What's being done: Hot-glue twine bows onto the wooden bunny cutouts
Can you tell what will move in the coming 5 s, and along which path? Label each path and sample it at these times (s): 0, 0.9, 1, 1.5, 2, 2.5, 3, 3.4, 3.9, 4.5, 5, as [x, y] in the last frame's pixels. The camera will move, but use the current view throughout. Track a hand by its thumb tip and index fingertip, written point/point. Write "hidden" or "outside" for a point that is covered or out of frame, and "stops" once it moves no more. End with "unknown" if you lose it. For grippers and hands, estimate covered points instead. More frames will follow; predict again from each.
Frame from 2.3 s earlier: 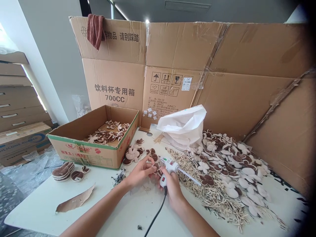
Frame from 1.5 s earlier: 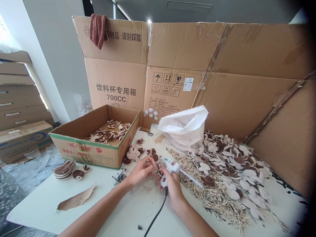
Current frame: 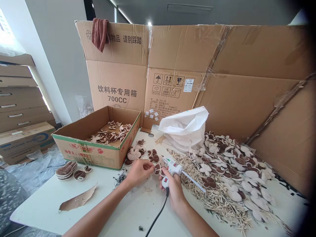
left hand: [154, 167]/[155, 171] [154, 171]/[153, 174] [153, 171]/[153, 174] [152, 170]/[152, 171] [151, 168]/[151, 170] [147, 161]/[144, 167] [155, 164]/[153, 169] [155, 166]/[155, 171] [155, 171]/[156, 174] stops

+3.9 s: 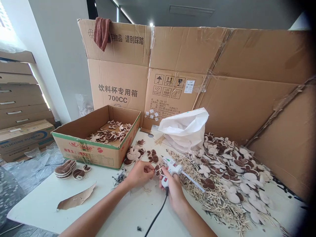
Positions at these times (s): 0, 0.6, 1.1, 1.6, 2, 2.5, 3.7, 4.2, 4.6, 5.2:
left hand: [154, 172]/[155, 174] [152, 170]/[153, 171] [154, 170]/[154, 172] [151, 172]/[153, 173] [151, 172]/[152, 173] [153, 173]/[154, 173] [153, 165]/[153, 167] [159, 168]/[156, 173] [157, 165]/[156, 173] [158, 167]/[158, 169]

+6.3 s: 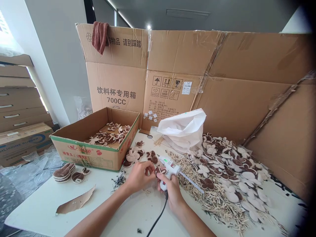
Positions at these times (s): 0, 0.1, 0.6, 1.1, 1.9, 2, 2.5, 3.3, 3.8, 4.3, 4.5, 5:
brown bunny cutout with twine bow: [160, 170] [160, 170] [162, 169] [160, 170] [160, 173] [160, 171] [159, 171] [152, 166] [122, 165] [99, 123] hidden hidden
left hand: [152, 173]/[154, 174] [152, 172]/[154, 173] [150, 163]/[151, 168] [159, 166]/[156, 171] [162, 172]/[158, 177] [160, 169]/[157, 175] [162, 171]/[158, 173] [156, 169]/[156, 166] [122, 173]/[116, 174] [106, 140]/[93, 130] [120, 147]/[115, 140] [152, 165]/[155, 156]
right hand: [157, 171]/[161, 174] [157, 171]/[161, 174] [159, 170]/[161, 170] [162, 167]/[162, 171] [165, 166]/[164, 170] [169, 164]/[163, 170] [165, 165]/[162, 172] [171, 163]/[164, 169] stops

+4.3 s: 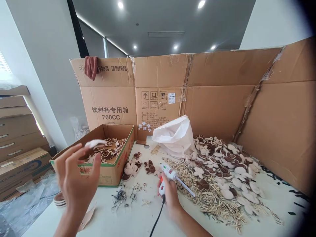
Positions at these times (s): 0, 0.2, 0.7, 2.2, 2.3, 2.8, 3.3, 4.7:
white hot glue gun: [169, 174] [169, 173] [169, 175] [166, 176] [166, 175] [162, 178] stops
brown bunny cutout: [152, 169] [152, 169] [152, 169] [148, 172] [148, 171] [140, 169] stops
left hand: [102, 158]/[91, 150] [115, 162]/[110, 156] [150, 175]/[152, 165] [147, 176]/[145, 168] [148, 174]/[145, 167] [146, 167]/[144, 165] [149, 169]/[147, 165] [148, 168]/[147, 166]
right hand: [163, 172]/[159, 179] [163, 172]/[159, 179] [164, 171]/[160, 178] [162, 172]/[156, 178] [160, 173]/[156, 179] [153, 179]/[156, 185] [154, 179]/[156, 187] [154, 179]/[156, 188]

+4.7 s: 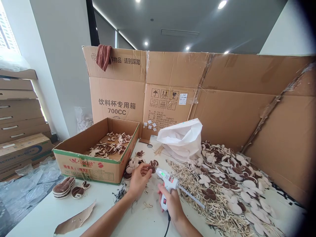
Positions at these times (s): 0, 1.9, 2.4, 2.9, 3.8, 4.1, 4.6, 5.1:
white hot glue gun: [168, 182] hidden [172, 185] [176, 181] [176, 179] [174, 180] [172, 179] [169, 180]
left hand: [153, 168]/[151, 166] [170, 166]/[175, 167] [165, 168]/[167, 168] [164, 169]/[166, 169] [160, 188]/[159, 190] [161, 191]/[157, 194] [157, 185]/[156, 191] [152, 189]/[151, 194]

